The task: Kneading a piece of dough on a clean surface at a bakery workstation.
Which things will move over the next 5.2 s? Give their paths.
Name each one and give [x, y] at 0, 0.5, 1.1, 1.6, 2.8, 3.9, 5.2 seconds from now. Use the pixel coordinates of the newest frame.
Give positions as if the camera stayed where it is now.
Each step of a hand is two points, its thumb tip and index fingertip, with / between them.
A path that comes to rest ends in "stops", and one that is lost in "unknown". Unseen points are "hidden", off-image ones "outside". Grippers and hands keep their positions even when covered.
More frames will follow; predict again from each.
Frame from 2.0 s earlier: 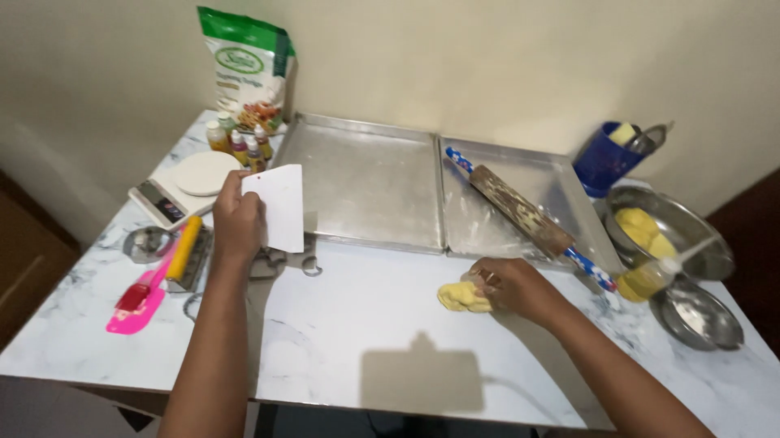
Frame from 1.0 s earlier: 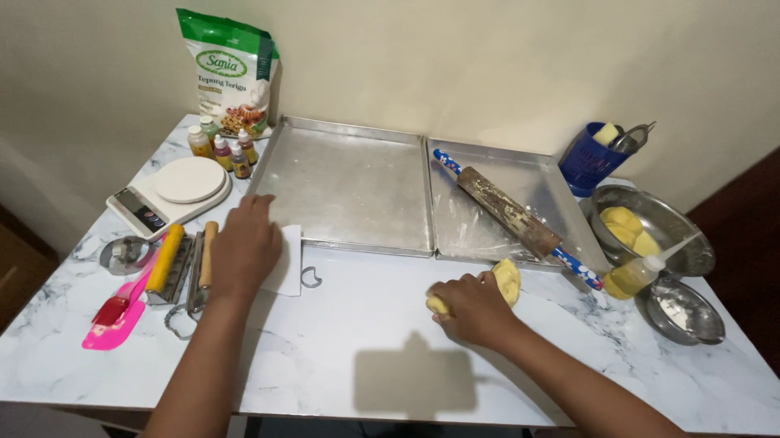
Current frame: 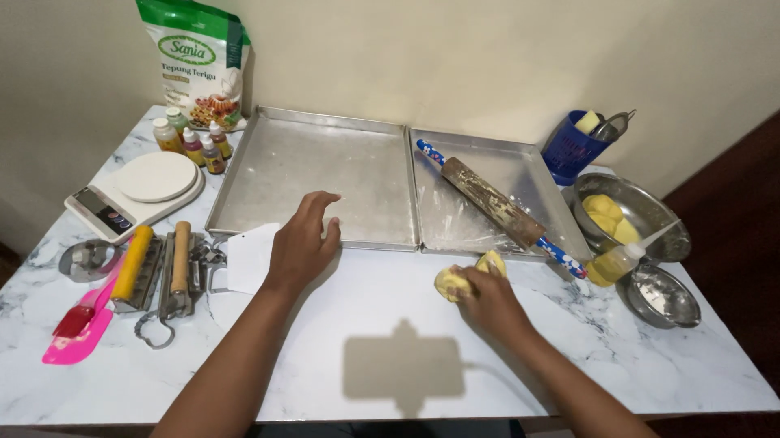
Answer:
yellow dough piece: [453, 285] [446, 296] [437, 311] [427, 284] [423, 319] stops
left hand: [335, 223]/[334, 198] [337, 231]/[338, 209] stops
right hand: [453, 293]/[452, 277] [447, 312]/[437, 280] [438, 325]/[430, 301] [427, 296]/[422, 278] [390, 389]/[369, 337] [349, 409]/[353, 333] [518, 234]/[436, 240]

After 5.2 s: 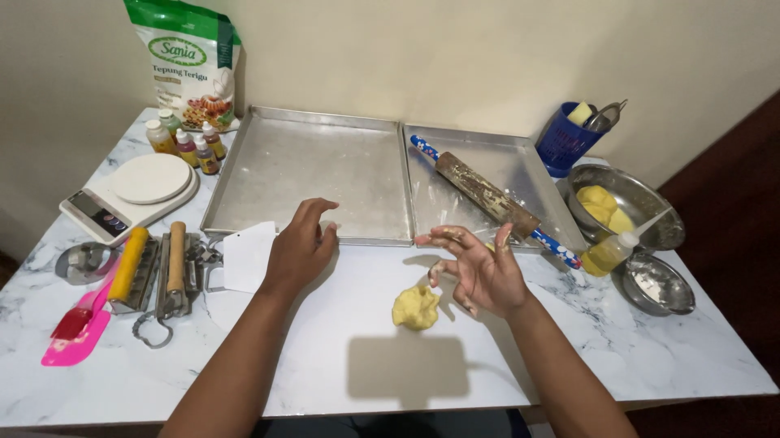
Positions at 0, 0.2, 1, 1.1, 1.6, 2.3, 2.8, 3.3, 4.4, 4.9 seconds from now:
left hand: [333, 228]/[333, 207] [334, 229]/[334, 208] [334, 228]/[334, 207] [334, 227]/[334, 206] [335, 234]/[334, 214] [347, 248]/[341, 227] [343, 251]/[336, 231] [358, 239]/[350, 224] [358, 221]/[359, 199] [355, 224]/[357, 205]
right hand: [513, 222]/[432, 230] [488, 226]/[414, 241] [458, 221]/[409, 245] [446, 224]/[404, 247] [502, 221]/[466, 234] [632, 268]/[626, 259] [633, 278]/[631, 271] [647, 275]/[646, 267] [489, 265]/[473, 246] [434, 295]/[411, 277]

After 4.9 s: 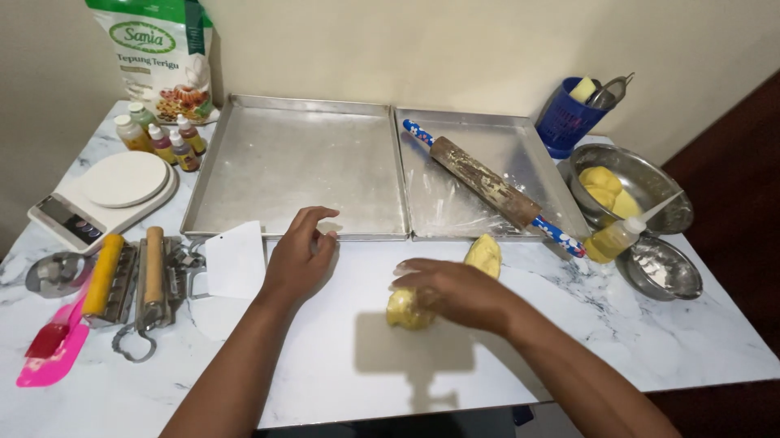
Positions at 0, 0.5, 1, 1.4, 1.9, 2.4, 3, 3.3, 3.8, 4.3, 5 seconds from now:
yellow dough piece: [409, 308] [409, 308] [405, 314] [404, 316] [439, 312] [458, 262] [420, 250] [400, 278] [436, 312] [426, 307] [422, 308]
right hand: [416, 305]/[393, 288] [421, 308]/[383, 281] [409, 329]/[383, 297] [409, 335]/[392, 308] [438, 328]/[426, 295] [457, 286]/[445, 252] [411, 262]/[414, 236] [406, 286]/[405, 290] [441, 314]/[420, 289] [445, 342]/[413, 274] [439, 322]/[414, 291]

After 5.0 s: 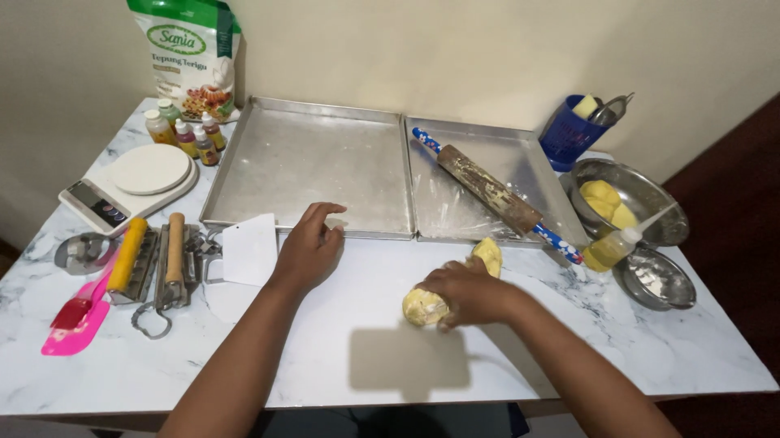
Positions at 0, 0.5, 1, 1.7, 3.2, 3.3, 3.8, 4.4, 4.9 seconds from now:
yellow dough piece: [425, 307] [420, 305] [418, 305] [416, 303] [423, 286] [431, 278] [413, 284] [403, 284] [385, 304]
right hand: [442, 321]/[418, 290] [433, 310]/[424, 291] [430, 312]/[424, 275] [416, 320]/[423, 288] [426, 299]/[425, 269] [432, 289]/[429, 264] [426, 281]/[402, 280] [410, 300]/[415, 268] [400, 318]/[388, 293]

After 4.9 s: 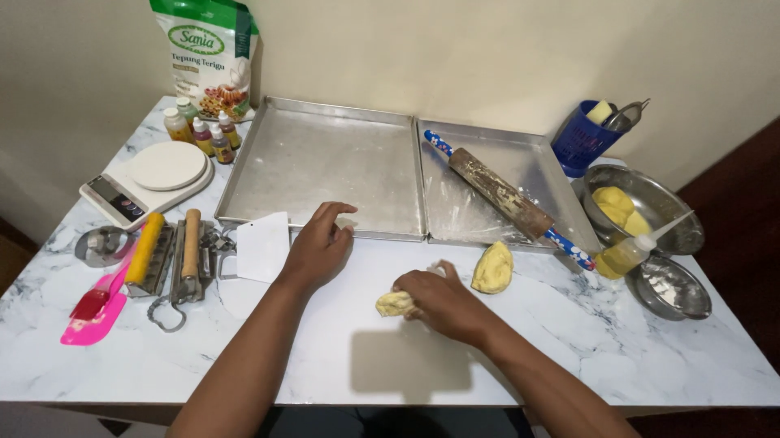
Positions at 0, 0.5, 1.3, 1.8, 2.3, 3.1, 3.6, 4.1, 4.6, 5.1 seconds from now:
yellow dough piece: [395, 304] [406, 275] [402, 302] [405, 308] [395, 308] [450, 327] [431, 300] [433, 305] [428, 309] [436, 307]
right hand: [409, 318]/[398, 293] [406, 295]/[403, 258] [428, 332]/[405, 295] [425, 317]/[398, 271] [390, 329]/[371, 292] [475, 346]/[456, 331] [450, 306]/[432, 290] [452, 317]/[425, 287] [449, 311]/[425, 289] [429, 314]/[422, 299]

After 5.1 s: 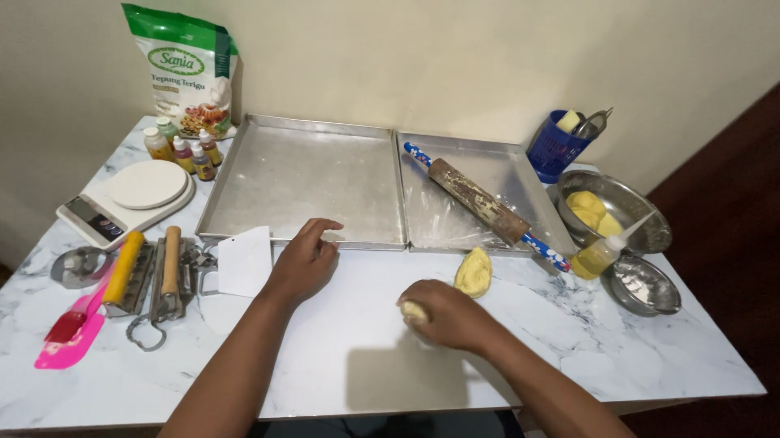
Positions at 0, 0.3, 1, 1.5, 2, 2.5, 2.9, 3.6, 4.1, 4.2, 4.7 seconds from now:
yellow dough piece: [416, 313] [471, 291] [509, 286] [537, 282] stops
yellow dough piece: [473, 273] [473, 273] [473, 273] [471, 272] [476, 285] [452, 304] [439, 305] [434, 300] [441, 308] [435, 306] [423, 303]
right hand: [410, 320]/[403, 305] [473, 289]/[465, 274] [482, 271]/[495, 260] [467, 265]/[494, 248] [471, 306]/[477, 269] [456, 322]/[446, 283] [443, 317]/[426, 292] [438, 299]/[425, 279] [450, 324]/[423, 289] [444, 324]/[424, 295] [433, 307]/[425, 287]

